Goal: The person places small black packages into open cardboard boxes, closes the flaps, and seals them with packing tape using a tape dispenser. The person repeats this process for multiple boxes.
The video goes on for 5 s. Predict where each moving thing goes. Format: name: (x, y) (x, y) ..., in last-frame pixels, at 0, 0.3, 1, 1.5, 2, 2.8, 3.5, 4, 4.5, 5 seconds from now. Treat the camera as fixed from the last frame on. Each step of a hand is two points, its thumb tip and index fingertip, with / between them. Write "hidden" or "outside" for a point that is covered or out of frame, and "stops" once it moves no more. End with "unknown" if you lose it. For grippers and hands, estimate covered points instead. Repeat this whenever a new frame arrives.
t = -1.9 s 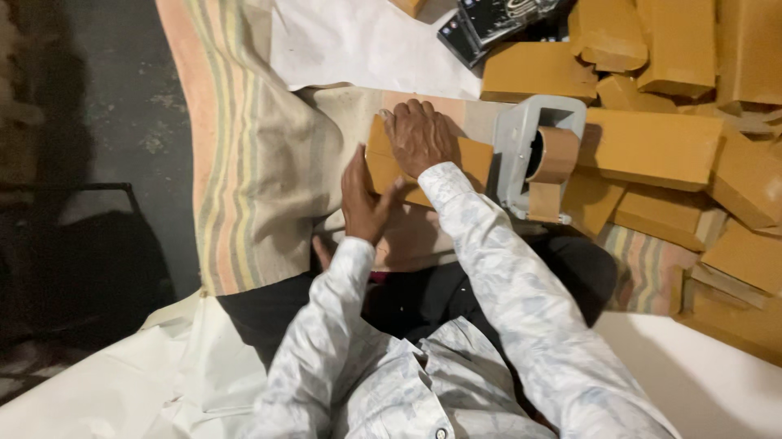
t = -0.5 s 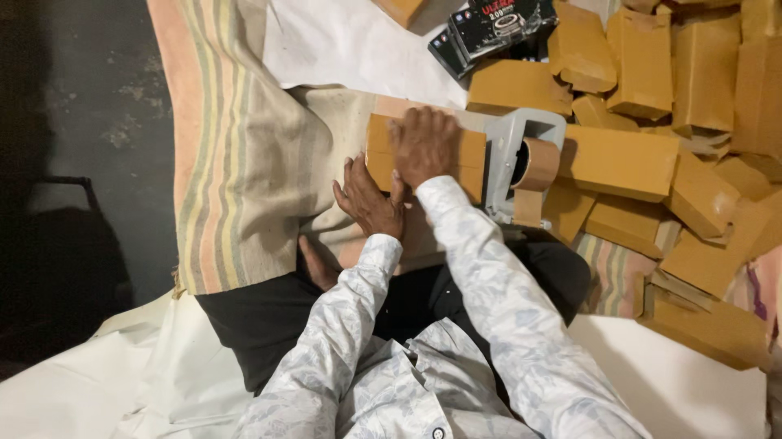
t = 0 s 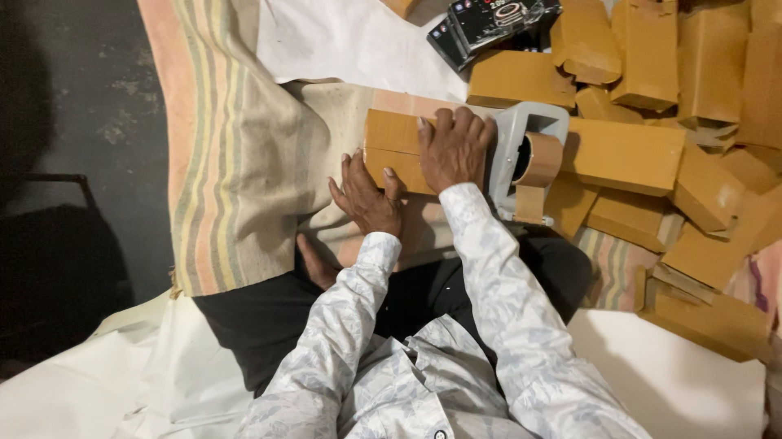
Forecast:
brown cardboard box: (425, 155) (424, 158) (416, 149) (422, 147) (436, 114) (413, 149) stops
left hand: (388, 166)/(359, 150) (386, 163)/(358, 138) (428, 170)/(370, 157) (424, 157)/(375, 155) (451, 141)/(428, 64) (398, 151)/(354, 127) (429, 142)/(388, 111) (401, 105)/(377, 114) (420, 137)/(378, 111) (381, 111)/(362, 116)
right hand: (423, 123)/(440, 117) (438, 149)/(473, 119) (469, 91)/(468, 94) (387, 221)/(428, 178) (448, 179)/(461, 153) (451, 133)/(458, 98) (438, 145)/(457, 119) (416, 142)/(456, 120) (432, 138)/(452, 121) (424, 126)/(451, 123)

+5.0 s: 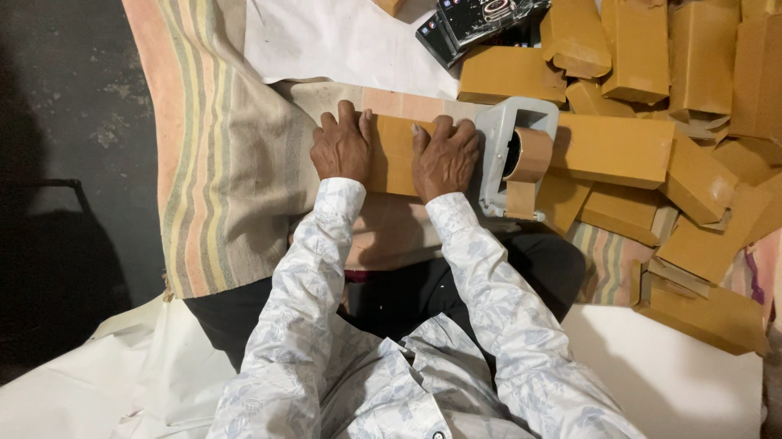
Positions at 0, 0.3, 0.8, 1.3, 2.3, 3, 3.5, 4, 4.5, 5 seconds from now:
brown cardboard box: (403, 156) (401, 158) (402, 159) (400, 155) (413, 123) (419, 19) outside stops
brown cardboard box: (758, 78) (758, 78) (758, 78) (758, 78) (758, 78) (758, 78) (758, 78) (758, 78) (781, 77) outside
left hand: (369, 114)/(350, 120) (368, 113)/(350, 116) (356, 108)/(348, 116) (359, 110)/(347, 117) (307, 119)/(299, 113) (407, 161)/(370, 122) (409, 163)/(378, 127) (406, 159)/(375, 126) (398, 159)/(370, 123) (390, 153)/(367, 124)
right hand: (412, 129)/(440, 125) (379, 201)/(379, 123) (354, 176)/(362, 108) (377, 199)/(389, 116) (464, 164)/(452, 155) (390, 136)/(376, 117) (477, 266)/(462, 249) (491, 262)/(480, 252) (736, 134)/(761, 126) (781, 50)/(766, 53)

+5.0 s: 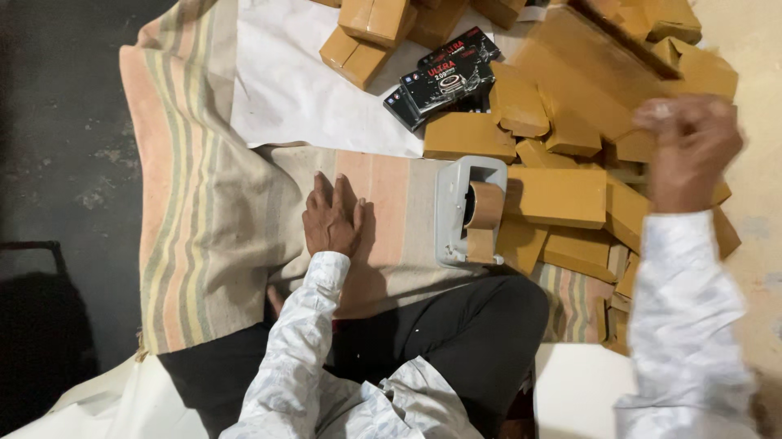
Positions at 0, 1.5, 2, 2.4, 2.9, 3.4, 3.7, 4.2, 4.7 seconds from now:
brown cardboard box: (589, 76) (363, 210) (363, 210) (363, 210) (363, 210) (356, 216) (362, 217) (351, 225) (341, 232)
black ULTRA package: (447, 82) (447, 82) (447, 82) (447, 82) (439, 123) (467, 112) (454, 155) (393, 198) (352, 232)
left hand: (361, 202)/(338, 176) (275, 309)/(281, 334) (282, 308)/(275, 329) (311, 275)/(298, 290) (328, 245)/(313, 253) (343, 216)/(334, 213) (342, 195)/(350, 191) (350, 185)/(341, 184) (337, 179)/(342, 168)
right hand: (673, 118)/(661, 120) (427, 280)/(437, 299) (421, 286)/(436, 302) (448, 126)/(454, 119) (465, 126)/(477, 129) (469, 119)/(475, 101) (443, 218)/(435, 144) (382, 254)/(395, 168) (369, 281)/(366, 196)

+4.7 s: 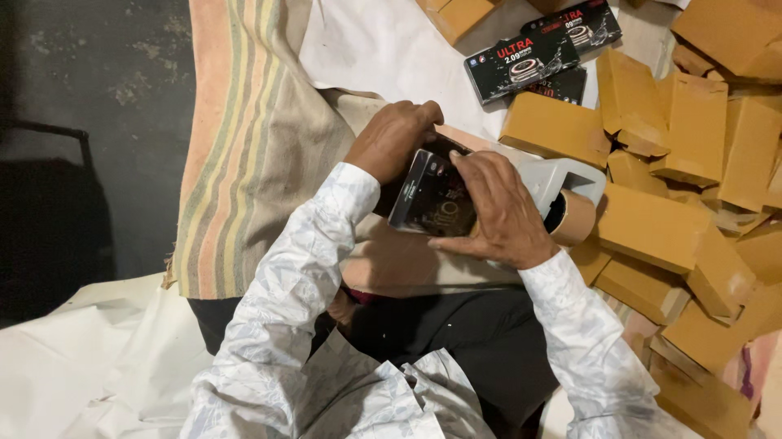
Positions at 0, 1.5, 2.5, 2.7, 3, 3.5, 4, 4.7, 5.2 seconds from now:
brown cardboard box: (409, 189) (434, 190) (445, 187) (447, 189) (438, 211) (444, 212) (459, 207) (444, 198) (444, 196)
black ULTRA package: (440, 193) (464, 213) (464, 213) (464, 213) (464, 213) (464, 213) (464, 213) hidden hidden
left hand: (423, 132)/(431, 121) (365, 174)/(366, 137) (396, 181)/(399, 127) (395, 175)/(397, 131) (412, 178)/(399, 153) (412, 209)/(404, 134) (408, 197)/(409, 175) (420, 145)/(408, 146) (477, 211)/(471, 155)
right hand: (436, 246)/(460, 157) (463, 248)/(491, 222) (457, 209)/(492, 171) (466, 213)/(495, 199) (487, 211)/(479, 214) (479, 199)/(495, 191) (494, 170)/(507, 181) (460, 211)/(482, 180) (495, 202)/(513, 173)

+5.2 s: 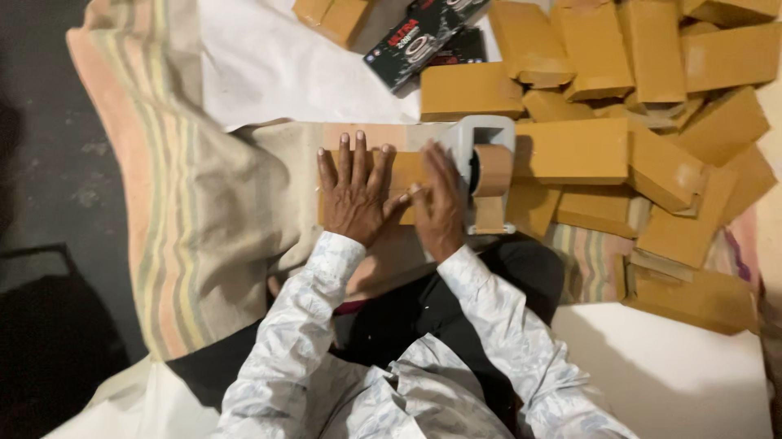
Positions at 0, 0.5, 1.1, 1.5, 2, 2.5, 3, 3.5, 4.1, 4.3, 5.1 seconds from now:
brown cardboard box: (376, 188) (392, 193) (379, 197) (380, 195) (378, 196) (376, 192) (385, 191) stops
strip of brown packing tape: hidden (499, 221) (486, 223) (498, 224) (494, 269) (475, 276) (432, 296) (388, 186) (397, 181) (393, 179) hidden
left hand: (409, 193)/(384, 142) (426, 174)/(404, 136) (437, 247)/(473, 175) (439, 242)/(478, 171) (443, 235)/(471, 162) (446, 231)/(472, 158) (438, 228)/(396, 142) (383, 232)/(345, 157) (378, 231)/(369, 164) (375, 229)/(368, 164) (378, 226)/(321, 160)
right hand: (417, 180)/(423, 146) (569, 214)/(562, 216) (487, 207)/(478, 211) (503, 213)/(505, 231) (496, 263)/(489, 270) (478, 260)/(470, 277) (437, 300)/(437, 309) (387, 184)/(412, 190) (389, 180)/(418, 174) (395, 181)/(434, 168) (336, 152)/(349, 114)

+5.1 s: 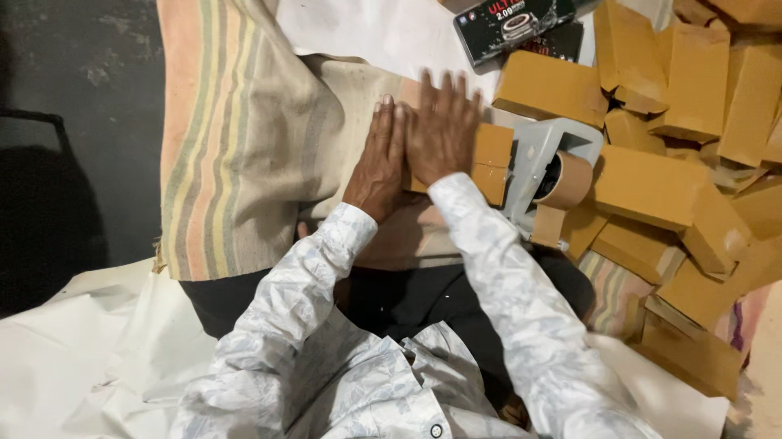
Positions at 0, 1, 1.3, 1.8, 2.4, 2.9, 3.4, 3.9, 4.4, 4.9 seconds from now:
brown cardboard box: (450, 159) (446, 156) (448, 156) (443, 161) (441, 155) (440, 158) (450, 165) (448, 161) (435, 165) (445, 170)
left hand: (425, 197)/(397, 112) (424, 196)/(395, 111) (422, 203)/(394, 109) (413, 157)/(375, 104) (421, 124)/(417, 99) (423, 109)/(411, 108) (430, 191)/(434, 137) (418, 169)/(417, 135) (374, 137)/(372, 117) (425, 136)/(412, 118)
right hand: (408, 110)/(432, 75) (460, 112)/(488, 88) (470, 159)/(515, 141) (476, 188)/(508, 172) (427, 130)/(443, 98) (437, 118)/(447, 127) (448, 195)/(476, 147) (441, 194)/(460, 157) (404, 127)/(421, 124) (453, 119)/(456, 124)

